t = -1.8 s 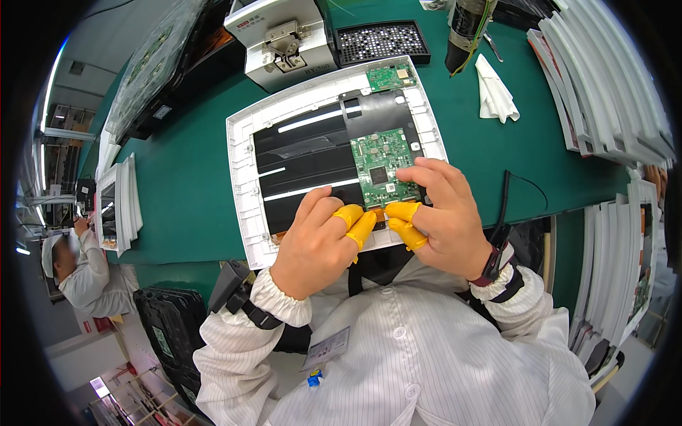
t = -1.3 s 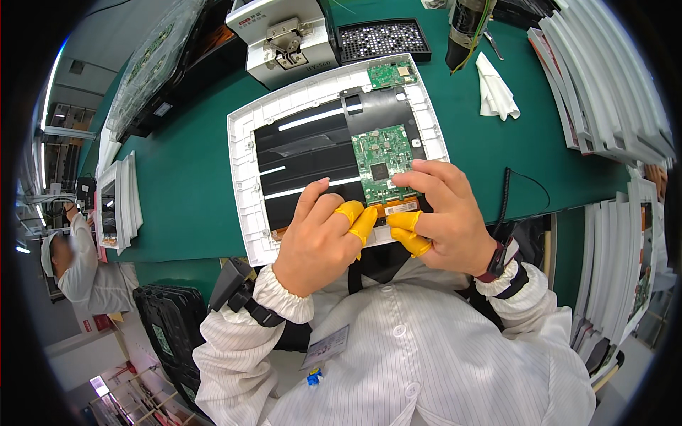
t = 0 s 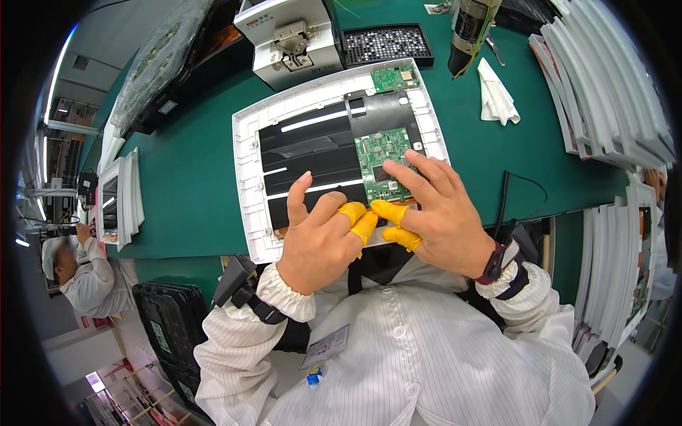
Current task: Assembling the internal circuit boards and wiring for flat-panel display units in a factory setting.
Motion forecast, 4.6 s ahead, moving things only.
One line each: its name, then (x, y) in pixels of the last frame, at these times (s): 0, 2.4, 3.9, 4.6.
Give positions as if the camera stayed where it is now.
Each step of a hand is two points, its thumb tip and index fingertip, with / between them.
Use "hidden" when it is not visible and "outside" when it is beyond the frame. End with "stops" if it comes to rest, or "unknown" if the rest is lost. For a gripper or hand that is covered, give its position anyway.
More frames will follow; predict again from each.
orange flex ribbon cable: hidden hidden (244, 23) (306, 82)
left hand: (356, 233)/(355, 229) (244, 39)/(239, 38) (241, 28)/(237, 21) (258, 45)/(255, 25)
right hand: (404, 228)/(402, 216) (508, 183)/(508, 192) (497, 184)/(501, 189) (494, 193)/(497, 192)

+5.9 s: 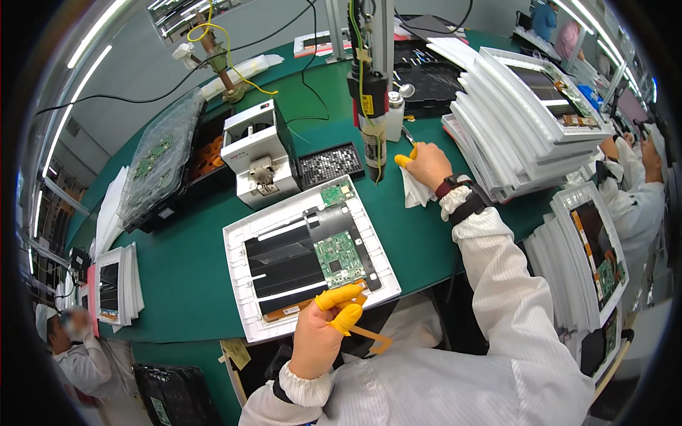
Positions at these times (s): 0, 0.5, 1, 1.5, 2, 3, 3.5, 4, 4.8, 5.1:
orange flex ribbon cable: (362, 331) (358, 335) (356, 336) (349, 338) (347, 345) (366, 311) (366, 308) (341, 280) (359, 276) (375, 291)
white wiping cloth: (416, 190) (412, 185) (410, 176) (429, 135) (398, 122) (350, 267) (350, 255) (389, 246) (362, 261) (368, 261)
left hand: (358, 309)/(355, 290) (354, 314)/(350, 294) (349, 315)/(346, 295) (340, 315)/(337, 297) (336, 316)/(335, 302) (344, 289)/(352, 274) (341, 284)/(349, 270) (309, 277)/(303, 257) (359, 304)/(334, 274) (324, 294)/(320, 264)
right hand: (405, 162)/(415, 156) (409, 164)/(411, 160) (413, 153)/(412, 149) (415, 101)/(415, 103) (403, 102)/(399, 99) (377, 288)/(362, 280) (375, 278)/(360, 267) (397, 245)/(383, 234) (372, 249)/(358, 237) (376, 258)/(361, 251)

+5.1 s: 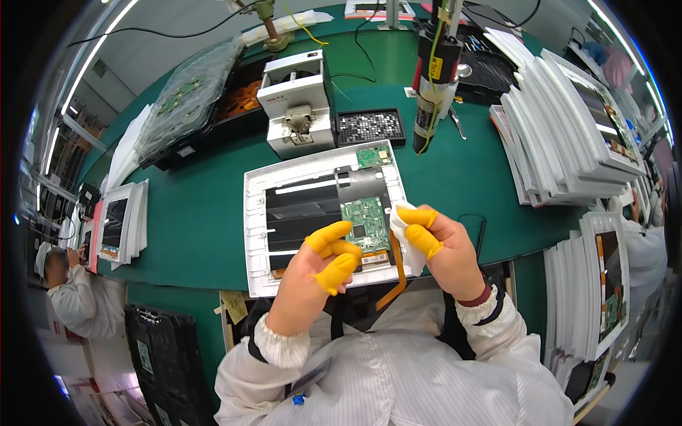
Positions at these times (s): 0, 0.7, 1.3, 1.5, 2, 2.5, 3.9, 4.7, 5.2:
orange flex ribbon cable: (400, 266) (374, 269) (373, 273) (381, 262) (380, 262) (376, 271) (359, 238) (357, 205) (352, 185)
white wiping cloth: (405, 232) (406, 230) (374, 243) (388, 231) (385, 234) (373, 243) (458, 147) stops
left hand: (348, 259)/(347, 226) (361, 267)/(365, 241) (372, 271)/(374, 248) (369, 267)/(373, 245) (372, 267)/(375, 247) (372, 273)/(371, 250) (338, 258)/(325, 240) (322, 238)/(327, 215) (332, 205)/(328, 189)
right hand: (409, 231)/(394, 221) (411, 247)/(401, 231) (391, 268)/(377, 257) (398, 259)/(389, 250) (400, 260)/(389, 252) (394, 263)/(382, 254) (397, 235)/(394, 215) (384, 197)/(377, 172) (376, 180)/(370, 162)

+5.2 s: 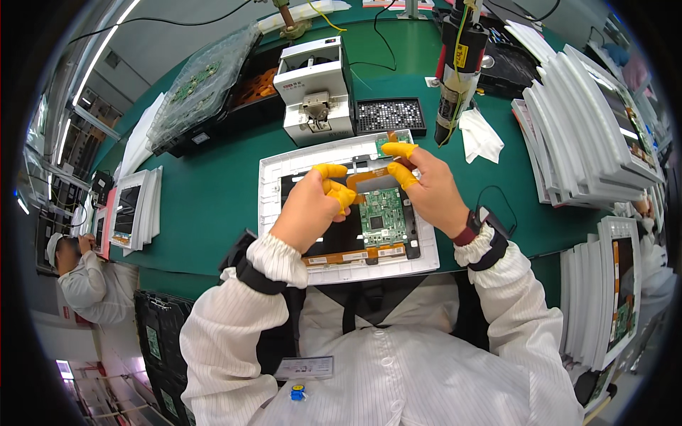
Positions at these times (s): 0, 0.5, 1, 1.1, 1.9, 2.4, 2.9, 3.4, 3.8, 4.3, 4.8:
orange flex ribbon cable: (371, 175) (369, 184) (348, 165) (350, 165) (325, 175) (327, 169) (327, 166) (327, 170) (335, 165) (375, 181) (369, 184)
left hand: (350, 195)/(346, 178) (343, 198)/(338, 184) (330, 177)/(333, 172) (329, 177)/(333, 172) (310, 178)/(318, 167) (312, 179)/(321, 162) (308, 183)/(316, 162) (308, 186)/(315, 163) (324, 178)/(329, 156) (348, 191)/(346, 181) (343, 197)/(341, 190)
right hand: (396, 171)/(390, 152) (401, 197)/(397, 188) (372, 189)/(382, 195) (370, 186)/(379, 193) (377, 195)/(379, 195) (404, 137)/(397, 154) (395, 181)/(400, 180) (396, 194)/(396, 189) (404, 173)/(408, 169) (406, 172)/(406, 159) (387, 191)/(393, 180)

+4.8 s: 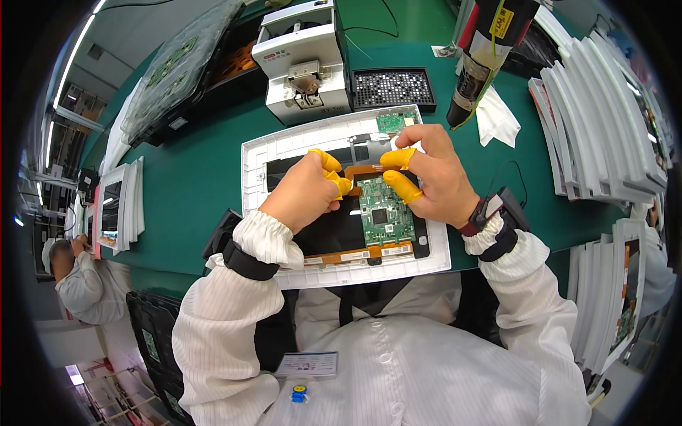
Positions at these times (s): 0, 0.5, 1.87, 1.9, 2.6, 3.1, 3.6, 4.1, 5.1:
left hand: (340, 185)/(337, 175) (344, 184)/(338, 178) (347, 187)/(341, 176) (347, 188)/(342, 176) (349, 189)/(342, 174) (352, 186)/(345, 172) (353, 187)/(345, 173) (344, 184)/(339, 172) (369, 144)/(371, 134)
right hand: (392, 178)/(400, 166) (395, 183)/(399, 169) (400, 198)/(406, 190) (400, 200)/(406, 193) (400, 206)/(404, 199) (397, 212)/(402, 204) (401, 195)/(405, 186) (388, 215)/(391, 205) (408, 167)/(412, 161)

